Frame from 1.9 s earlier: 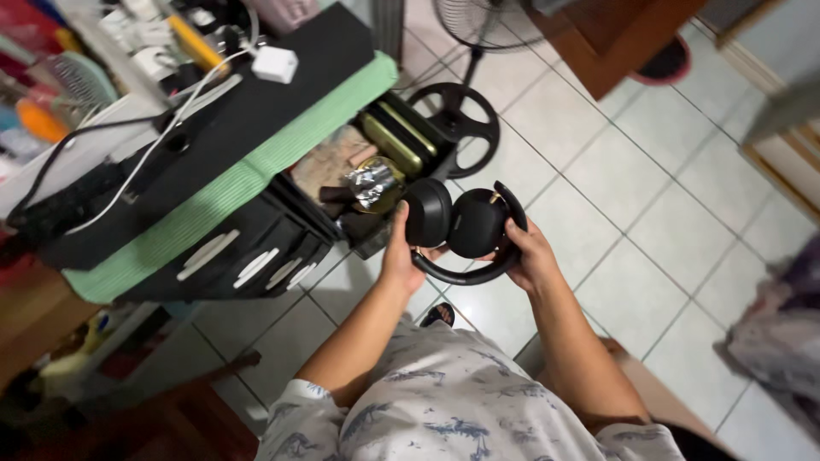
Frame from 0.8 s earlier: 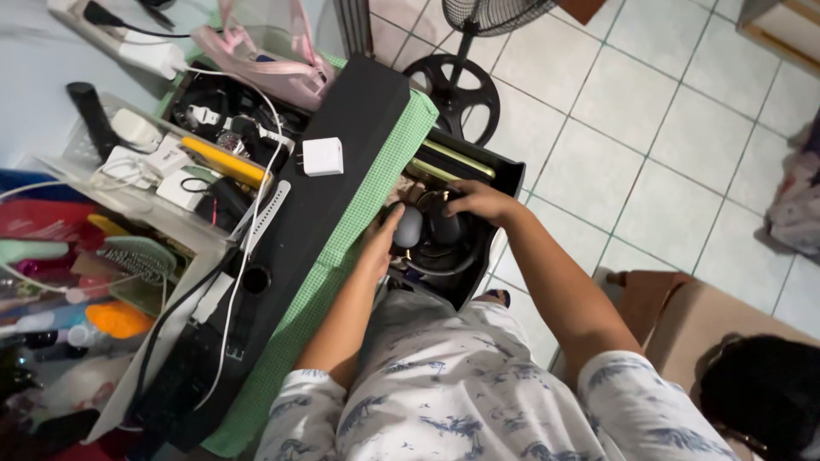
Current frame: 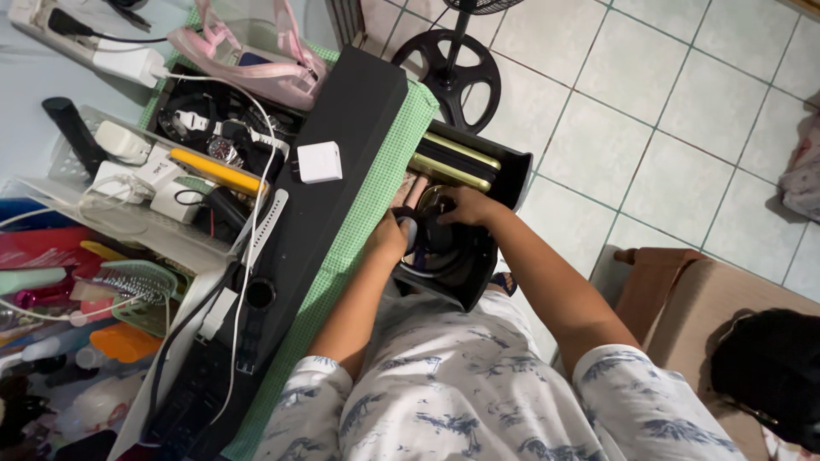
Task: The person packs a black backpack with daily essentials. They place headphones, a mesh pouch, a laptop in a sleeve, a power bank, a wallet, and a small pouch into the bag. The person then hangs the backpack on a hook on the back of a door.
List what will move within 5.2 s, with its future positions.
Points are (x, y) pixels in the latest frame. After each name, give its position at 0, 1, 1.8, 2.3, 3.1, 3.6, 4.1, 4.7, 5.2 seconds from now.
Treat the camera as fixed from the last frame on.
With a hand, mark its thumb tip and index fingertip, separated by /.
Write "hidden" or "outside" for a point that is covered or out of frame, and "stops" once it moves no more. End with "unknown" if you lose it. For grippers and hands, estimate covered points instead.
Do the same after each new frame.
green and white tissue pack: hidden hidden (788, 361) outside outside outside outside outside outside
black backpack: (769, 378) (769, 378) outside outside outside outside stops
left hand: (409, 223)/(384, 203) outside (809, 371)/(815, 373) outside outside outside outside outside outside
right hand: (441, 224)/(436, 194) outside (774, 367)/(785, 355) outside outside (739, 366)/(729, 362) (747, 372)/(734, 371) (783, 388)/(783, 387) outside

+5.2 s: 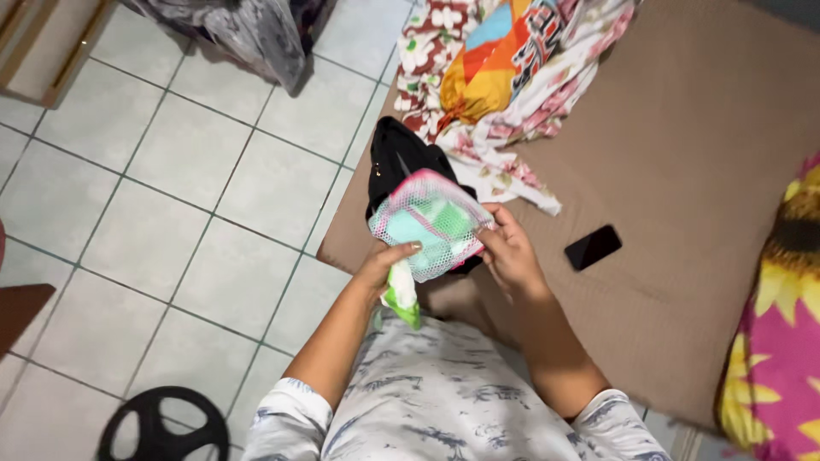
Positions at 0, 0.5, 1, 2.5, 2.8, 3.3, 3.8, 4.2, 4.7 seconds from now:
green and white tissue pack: (401, 295) (460, 346) (399, 434) outside outside outside outside outside outside
mesh pouch with pink trim: (432, 224) (442, 265) (400, 387) outside outside outside outside outside outside
left hand: (410, 244)/(416, 226) (452, 304)/(442, 279) (380, 396)/(355, 370) outside outside outside outside outside outside
right hand: (478, 229)/(476, 214) (492, 297)/(502, 288) (429, 389)/(424, 391) outside outside outside outside outside outside

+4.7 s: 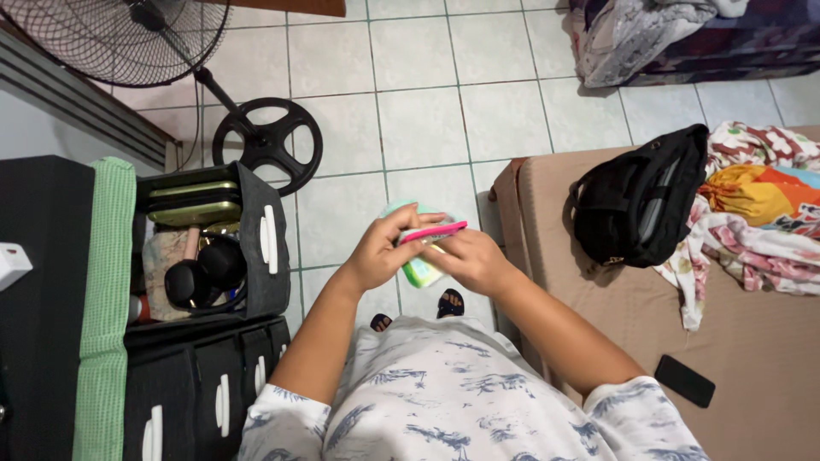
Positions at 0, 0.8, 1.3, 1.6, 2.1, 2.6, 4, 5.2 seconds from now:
green and white tissue pack: (422, 266) (443, 242) (445, 173) hidden hidden hidden hidden hidden
mesh pouch with pink trim: (425, 230) (442, 238) (424, 198) (410, 194) (426, 226) (423, 211) (420, 204) (282, 248)
left hand: (429, 240)/(418, 239) (421, 219)/(417, 206) (407, 211)/(409, 200) (410, 208)/(407, 197) (417, 215)/(397, 188) (409, 203)/(395, 190) (411, 217)/(395, 205) (273, 247)/(244, 209)
right hand: (445, 258)/(427, 247) (448, 221)/(446, 211) (464, 186)/(457, 176) (449, 197)/(439, 190) (447, 212)/(439, 212) (449, 196)/(443, 199) (450, 165)/(449, 170) (296, 244)/(286, 227)

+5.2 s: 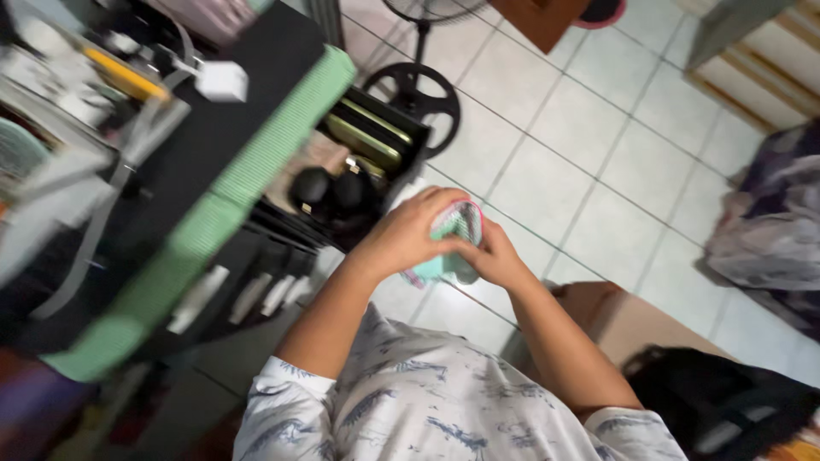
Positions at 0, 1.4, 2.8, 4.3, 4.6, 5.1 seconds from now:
black plastic drawer: (355, 173) (365, 190) (318, 156) hidden hidden hidden
mesh pouch with pink trim: (448, 241) (344, 192) hidden hidden hidden hidden
black backpack: (717, 407) (717, 407) (717, 407) (729, 411) (728, 408) (754, 416)
left hand: (462, 243)/(462, 195) (355, 167)/(359, 123) (351, 152)/(363, 114) (703, 414)/(707, 397) (683, 393)/(678, 385) (719, 410)/(716, 395)
right hand: (450, 241)/(449, 219) (398, 209)/(403, 209) (339, 169)/(340, 149) (723, 424)/(746, 432) (725, 432)/(753, 433) outside

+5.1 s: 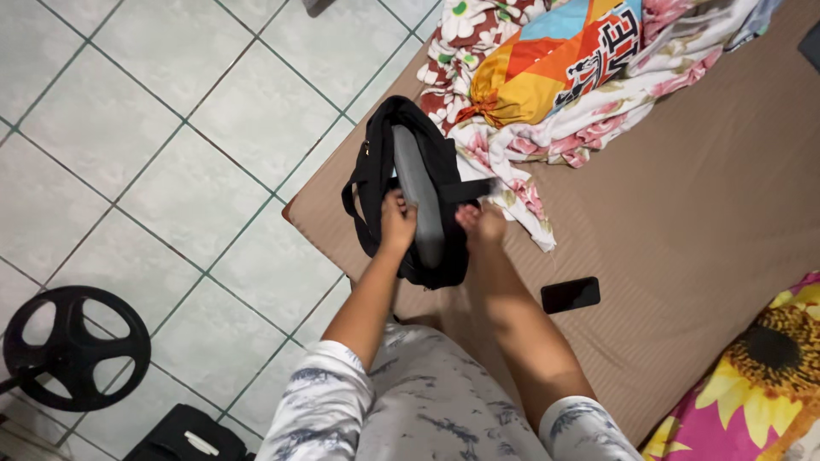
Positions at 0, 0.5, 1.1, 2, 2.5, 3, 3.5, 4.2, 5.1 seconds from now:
grey zippered sleeve: (418, 192) (418, 174) (455, 207) (423, 324) (341, 355) (225, 298) (204, 249) (270, 367) (495, 337)
black-screened tablet: hidden hidden hidden hidden hidden hidden hidden (202, 307) (530, 293)
black backpack: (413, 192) (414, 196) (425, 207) stops
left hand: (414, 201)/(402, 189) (401, 200)/(415, 199) (421, 189)/(421, 182) (378, 303)/(386, 240) (291, 297)/(311, 267) (174, 282)/(234, 238) (162, 271)/(231, 218) (226, 300)/(297, 260) (452, 325)/(445, 296)
right hand: (487, 200)/(483, 201) (416, 221)/(438, 183) (470, 245)/(491, 193) (351, 213)/(345, 211) (328, 340)/(323, 334) (377, 438)/(358, 450) (352, 412)/(343, 416) outside (532, 373)/(544, 344)

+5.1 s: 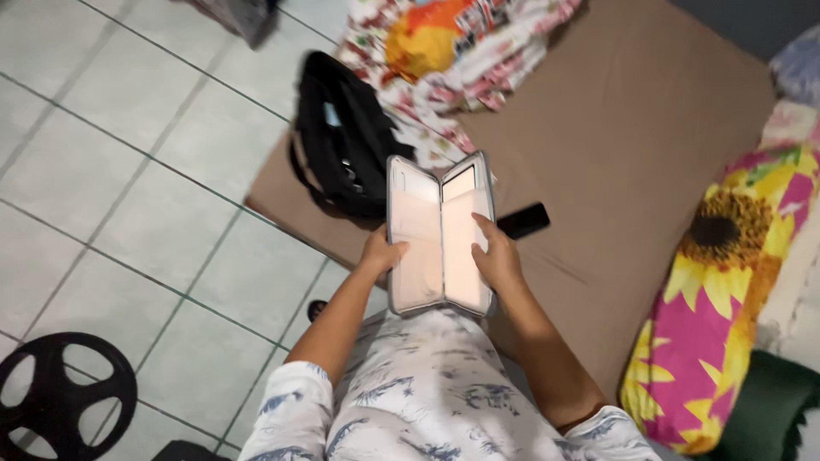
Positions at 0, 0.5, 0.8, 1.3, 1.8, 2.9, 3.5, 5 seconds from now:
grey zippered sleeve: (441, 233) (450, 252) (446, 250) (443, 245) (439, 248) (453, 241) (476, 253) (503, 255)
flat white keyboard: hidden hidden hidden hidden hidden (558, 192) (584, 276) (584, 276)
black-screened tablet: (461, 186) (489, 241) (496, 240) (496, 240) (496, 240) (496, 240) (496, 240) (579, 245)
left hand: (406, 242)/(395, 220) (392, 238)/(382, 221) (396, 237)/(380, 221) (414, 252)/(393, 226) (378, 247)/(366, 233) (391, 241)/(379, 231) (433, 261)/(427, 244) (494, 291)/(488, 264)
right hand: (474, 245)/(477, 215) (490, 299)/(494, 282) (513, 265)/(515, 251) (508, 246)/(506, 241) (425, 209)/(431, 199) (575, 241)/(573, 238) (529, 302)/(537, 301) (608, 283)/(611, 288)

